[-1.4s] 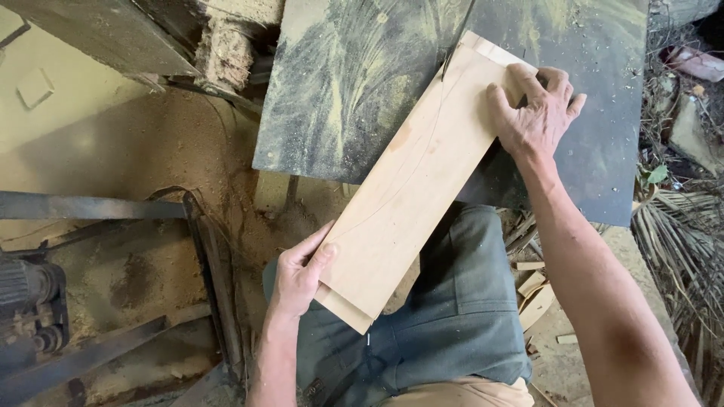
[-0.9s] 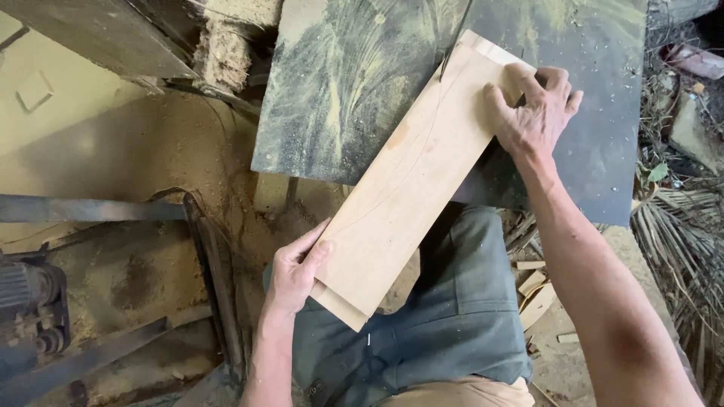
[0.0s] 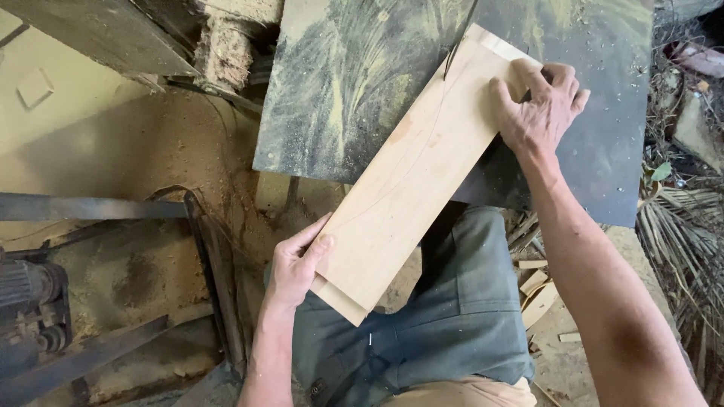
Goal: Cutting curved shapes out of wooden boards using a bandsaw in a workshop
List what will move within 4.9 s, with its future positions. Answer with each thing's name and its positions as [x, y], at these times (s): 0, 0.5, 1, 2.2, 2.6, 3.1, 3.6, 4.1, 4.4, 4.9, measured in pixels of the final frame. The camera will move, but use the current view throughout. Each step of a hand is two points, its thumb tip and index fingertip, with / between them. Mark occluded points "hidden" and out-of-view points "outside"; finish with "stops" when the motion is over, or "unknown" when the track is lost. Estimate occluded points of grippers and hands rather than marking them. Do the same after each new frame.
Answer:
pale wooden board: [416, 174] [420, 171] [421, 168] [425, 162] [425, 160] [426, 158] [428, 156] [426, 153] [429, 150] [433, 147]
left hand: [329, 238]/[328, 216] [333, 237]/[331, 214] [334, 234]/[332, 212] [337, 227]/[335, 205] [339, 224]/[337, 204] [339, 223]/[336, 202] [340, 223]/[337, 201] [340, 221]/[337, 198] [343, 219]/[340, 197] [350, 222]/[346, 199]
right hand: [498, 82]/[508, 73] [499, 79]/[507, 67] [500, 76]/[508, 64] [502, 68]/[509, 58] [490, 97]/[532, 74] [485, 100]/[529, 73] [485, 99]/[528, 71] [484, 94]/[529, 67] [484, 91]/[529, 64] [485, 87]/[528, 58]

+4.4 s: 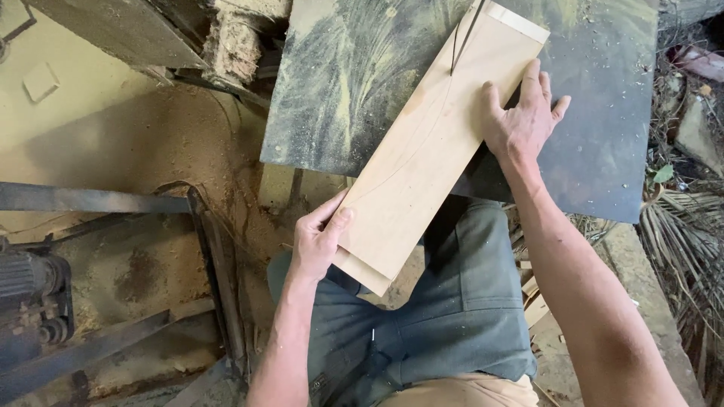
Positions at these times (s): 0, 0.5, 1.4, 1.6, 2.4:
pale wooden board: [434, 146] [438, 143] [445, 139] [445, 138] [446, 132]
left hand: [349, 212]/[345, 191] [356, 215]/[352, 193] [365, 216]/[361, 194] [367, 214]/[362, 191] [369, 210]/[363, 188]
right hand: [490, 88]/[534, 62] [491, 84]/[534, 56] [494, 75]/[531, 46] [494, 74]/[532, 44] [495, 68]/[530, 37]

